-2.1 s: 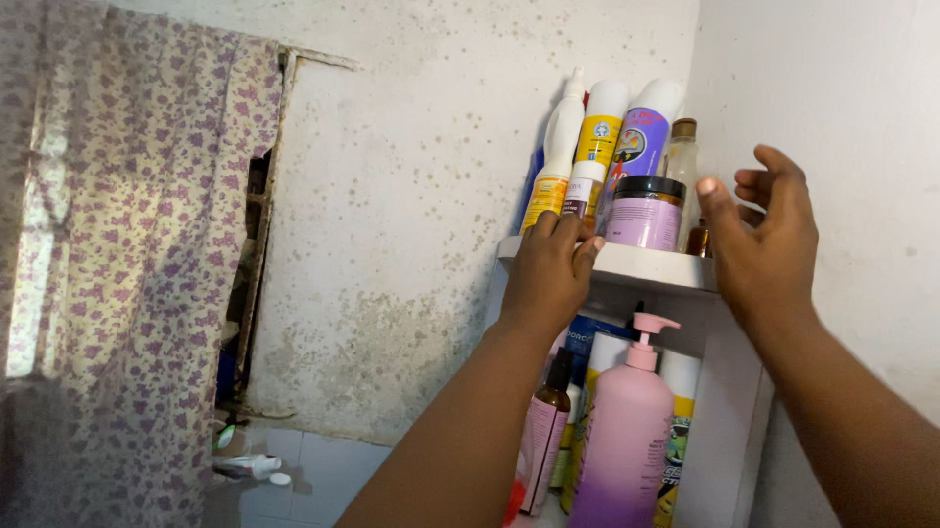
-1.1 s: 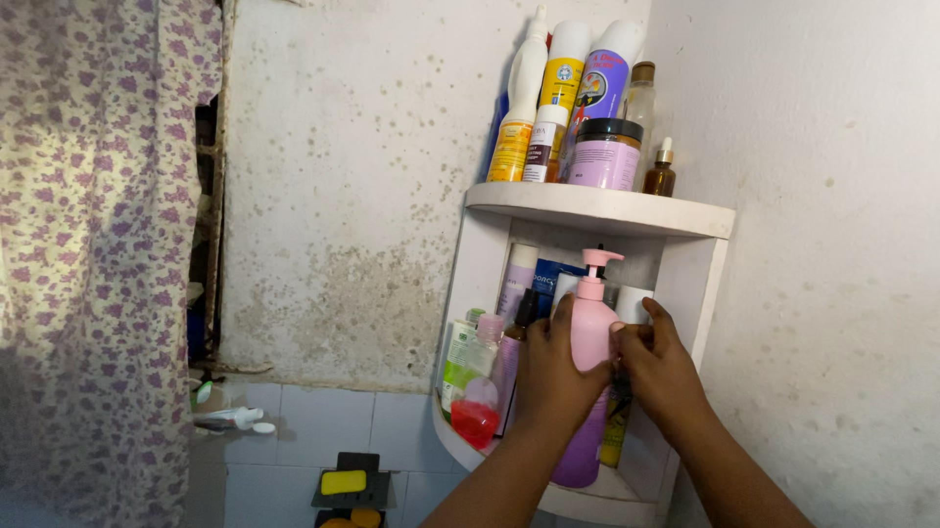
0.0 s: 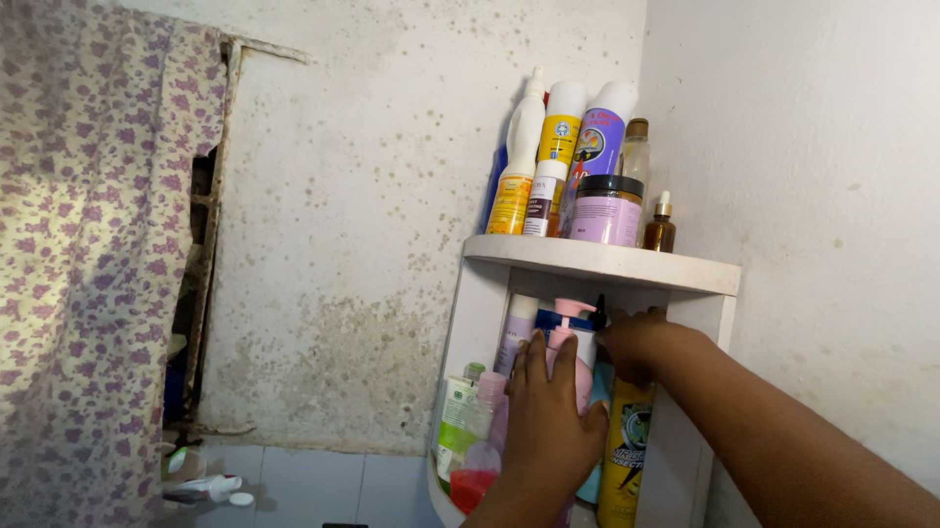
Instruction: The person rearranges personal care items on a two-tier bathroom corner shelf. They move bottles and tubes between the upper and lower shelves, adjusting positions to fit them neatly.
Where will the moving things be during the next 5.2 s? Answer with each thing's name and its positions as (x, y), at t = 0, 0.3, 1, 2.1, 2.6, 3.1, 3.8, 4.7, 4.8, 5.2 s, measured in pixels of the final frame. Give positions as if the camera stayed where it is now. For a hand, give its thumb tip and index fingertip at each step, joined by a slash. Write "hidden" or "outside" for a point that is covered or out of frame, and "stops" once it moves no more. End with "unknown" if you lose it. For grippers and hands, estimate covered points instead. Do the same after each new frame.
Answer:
pink and purple pump bottle: (573, 393) (566, 383) (534, 432) (534, 432) (534, 432) (534, 432) (598, 440) (580, 440) stops
yellow aerosol can with white cap: (629, 437) (627, 419) (622, 429) (503, 422) (395, 407) (405, 412) (461, 411) (530, 392) (559, 383) (624, 392)
left hand: (600, 407)/(564, 338) (590, 399)/(576, 347) (679, 410)/(574, 310) (542, 346)/(499, 291) (436, 319)/(388, 271) (443, 324)/(398, 288) (496, 325)/(454, 286) (563, 289)/(526, 254) (570, 272)/(540, 253) (545, 348)/(533, 305)
right hand: (634, 380)/(612, 349) (635, 363)/(606, 336) (587, 342)/(609, 336) (627, 331)/(606, 303) (599, 301)/(596, 291) (589, 308)/(605, 311) (576, 390)/(655, 333) (583, 335)/(589, 312) (579, 325)/(542, 319) (600, 364)/(611, 340)

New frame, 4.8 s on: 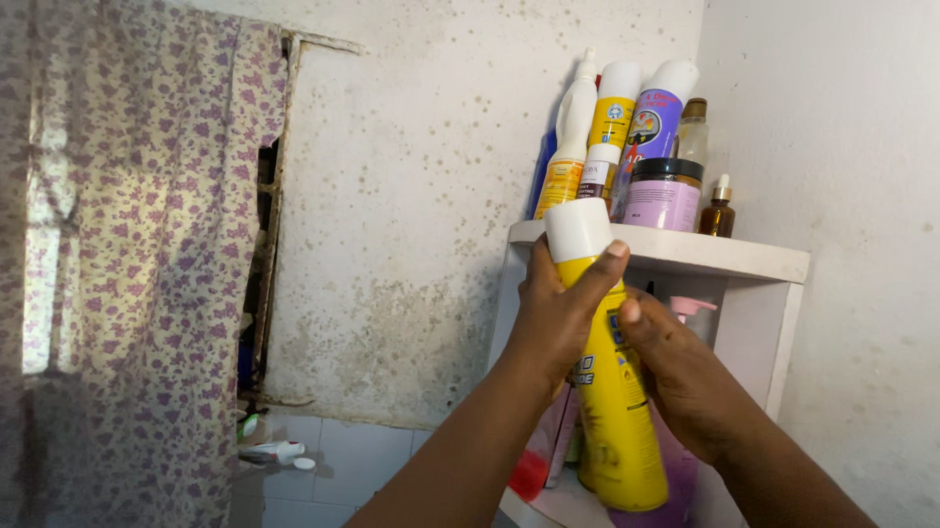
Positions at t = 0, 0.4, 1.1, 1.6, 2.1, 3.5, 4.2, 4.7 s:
yellow aerosol can with white cap: (608, 364) (675, 379) (688, 382) (677, 383) (674, 378) (733, 301) (848, 184) (905, 39)
yellow aerosol can with white cap: (607, 400) (607, 400) (607, 400) (607, 400) (593, 394) (586, 336) (572, 293) (640, 47)
left hand: (621, 252)/(588, 233) (590, 333)/(577, 289) (587, 372)/(590, 333) (574, 363)/(585, 332) (599, 336)/(598, 305) (609, 286)/(585, 258) (583, 263)/(551, 209) outside
right hand: (629, 307)/(588, 302) (649, 350)/(661, 327) (670, 361)/(679, 345) (657, 363)/(673, 349) (660, 360)/(670, 345) (724, 301)/(784, 286) (823, 180)/(896, 165) (906, 38)/outside

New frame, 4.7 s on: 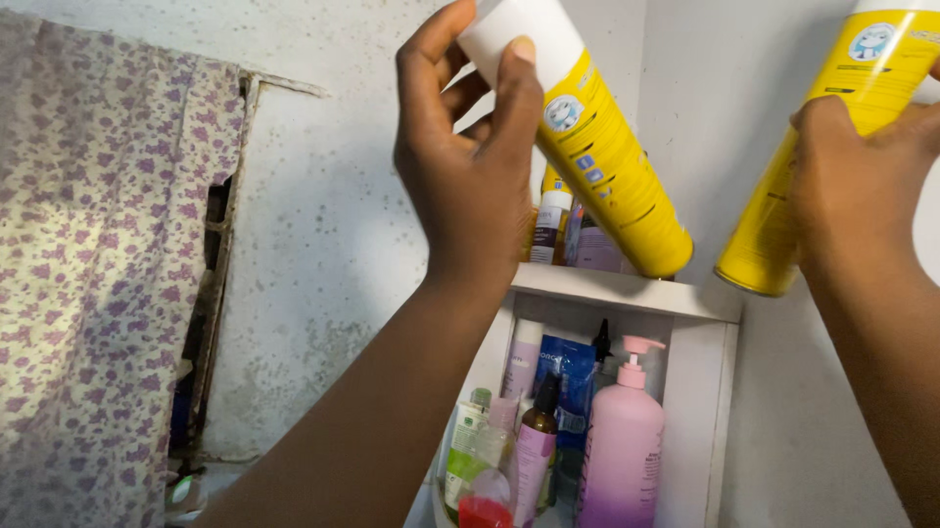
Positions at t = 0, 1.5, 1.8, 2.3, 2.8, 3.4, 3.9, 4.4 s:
yellow aerosol can with white cap: (822, 139) (686, 190) (666, 182) (638, 171) (615, 161) (607, 177) stops
yellow aerosol can with white cap: (590, 139) (660, 143) (670, 154) (671, 149) (670, 150) (673, 163) (706, 157) (684, 192)
left hand: (531, 66)/(482, 26) (701, 153)/(629, 80) (706, 177)/(641, 97) (697, 200)/(643, 118) (694, 202)/(640, 119) (688, 196)/(649, 134) (627, 186)/(608, 151) (639, 226)/(608, 176)
right hand: (818, 126)/(889, 79) (661, 194)/(669, 165) (651, 185)/(645, 179) (663, 203)/(682, 213) (636, 210)/(659, 233) (653, 141)/(664, 144) (681, 160)/(762, 31) (654, 195)/(702, 112)

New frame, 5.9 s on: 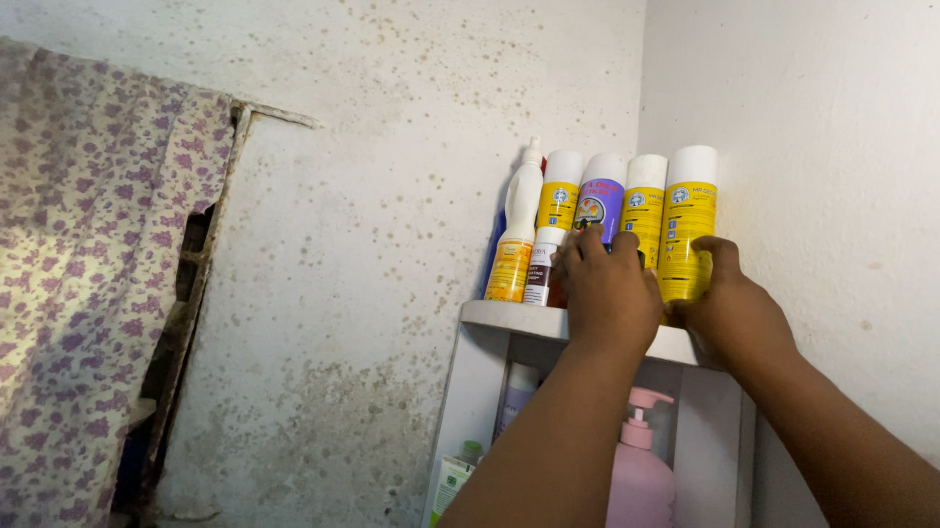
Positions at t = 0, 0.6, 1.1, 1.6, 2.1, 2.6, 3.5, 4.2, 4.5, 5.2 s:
yellow aerosol can with white cap: (687, 235) (695, 240) (556, 363) stops
lilac bottle with white cap: (517, 399) (517, 399) (517, 399) (517, 399) (517, 399) (517, 399) (517, 399) (491, 437) (486, 438) (493, 416)
clear bottle of red liquid: hidden hidden hidden (470, 457) outside outside outside stops
left hand: (650, 275)/(627, 242) (658, 287)/(637, 253) (654, 401)/(613, 317) (491, 470)/(455, 424) outside/(439, 497) outside (466, 439)/(459, 407) (494, 440)/(506, 399) (505, 430)/(516, 382) (517, 407)/(510, 368)
right hand: (668, 309)/(710, 244) (686, 315)/(720, 255) (695, 358)/(731, 299) (506, 494)/(536, 419) outside/(530, 503) outside/(516, 525) outside/(557, 497) (527, 509)/(558, 471) (526, 512)/(558, 475) (519, 505)/(553, 464)

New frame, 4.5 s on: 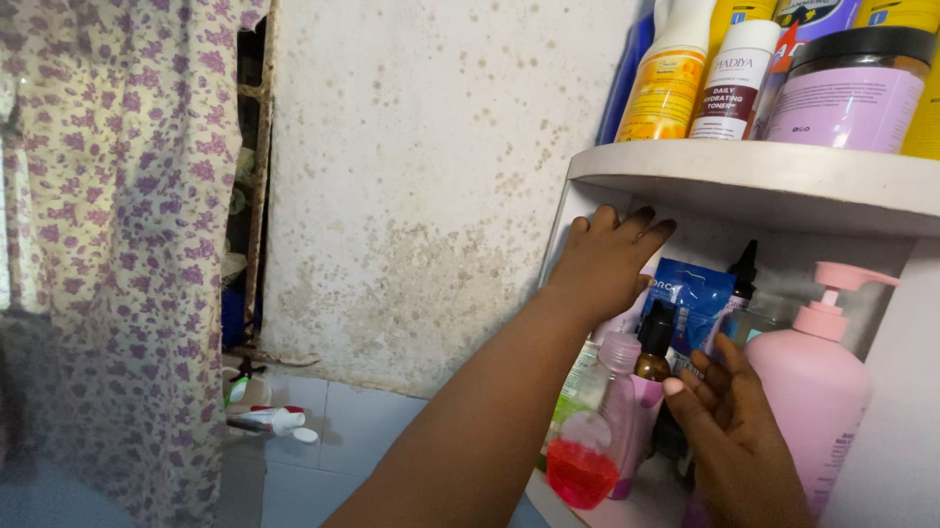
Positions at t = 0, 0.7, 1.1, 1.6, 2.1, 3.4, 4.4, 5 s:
lilac bottle with white cap: (634, 286) (657, 252) (637, 217) (533, 200) (471, 198) (512, 212) (620, 292) hidden
dark nozzle-tip bottle with lilac label: (742, 282) (742, 282) hidden hidden hidden hidden (780, 295) (753, 461)
left hand: (645, 286)/(669, 225) (673, 255)/(669, 201) (636, 252)/(623, 180) (593, 260)/(575, 190) (575, 270)/(553, 203) (614, 260)/(597, 191) (630, 257)/(599, 172) (662, 274)/(631, 177)
right hand: (673, 381)/(718, 344) (670, 373)/(718, 330) (707, 251)/(754, 214) (690, 259)/(719, 240) (684, 256)/(703, 251) (684, 278)/(686, 252) (869, 224)/(880, 189) (786, 311)/(788, 255)

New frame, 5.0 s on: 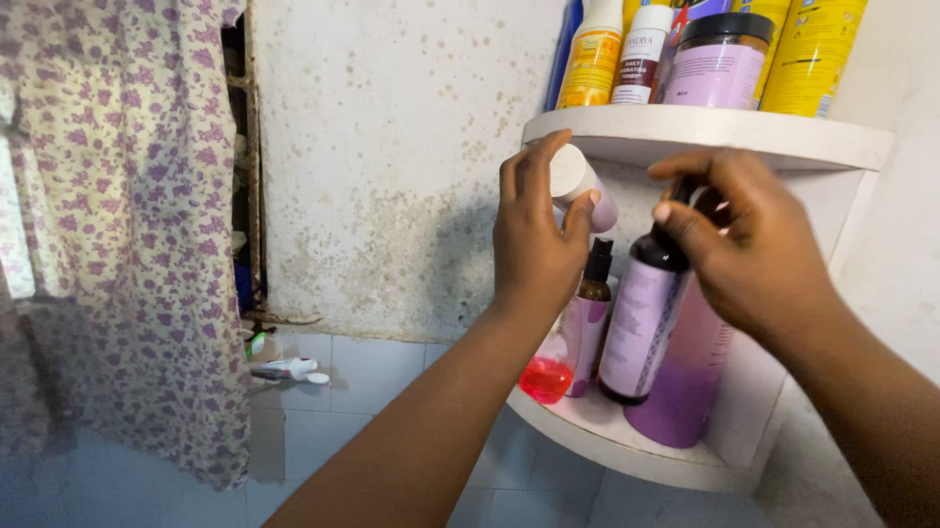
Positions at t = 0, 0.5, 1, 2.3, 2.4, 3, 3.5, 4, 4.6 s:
lilac bottle with white cap: (585, 188) (596, 172) (634, 283) (617, 338) (624, 338) (632, 343) (637, 352) (626, 347) (626, 347)
dark nozzle-tip bottle with lilac label: (645, 308) (614, 341) hidden (615, 308) stops
clear bottle of red liquid: (551, 359) (551, 359) (551, 359) (551, 359) (551, 359) (551, 359) (551, 359) (557, 328) (580, 338)
left hand: (589, 198)/(562, 131) (608, 172)/(551, 112) (652, 280)/(608, 217) (629, 367)/(591, 321) (637, 371)/(595, 324) (638, 384)/(610, 361) (626, 399)/(609, 374) (583, 351)/(527, 311) (615, 373)/(553, 317)
right hand: (661, 212)/(662, 176) (631, 273)/(624, 261) (628, 283)/(612, 251) (660, 344)/(730, 273) (658, 348)/(725, 277) (661, 373)/(725, 309) (666, 374)/(722, 320) (660, 374)/(708, 328) (651, 364)/(699, 319)

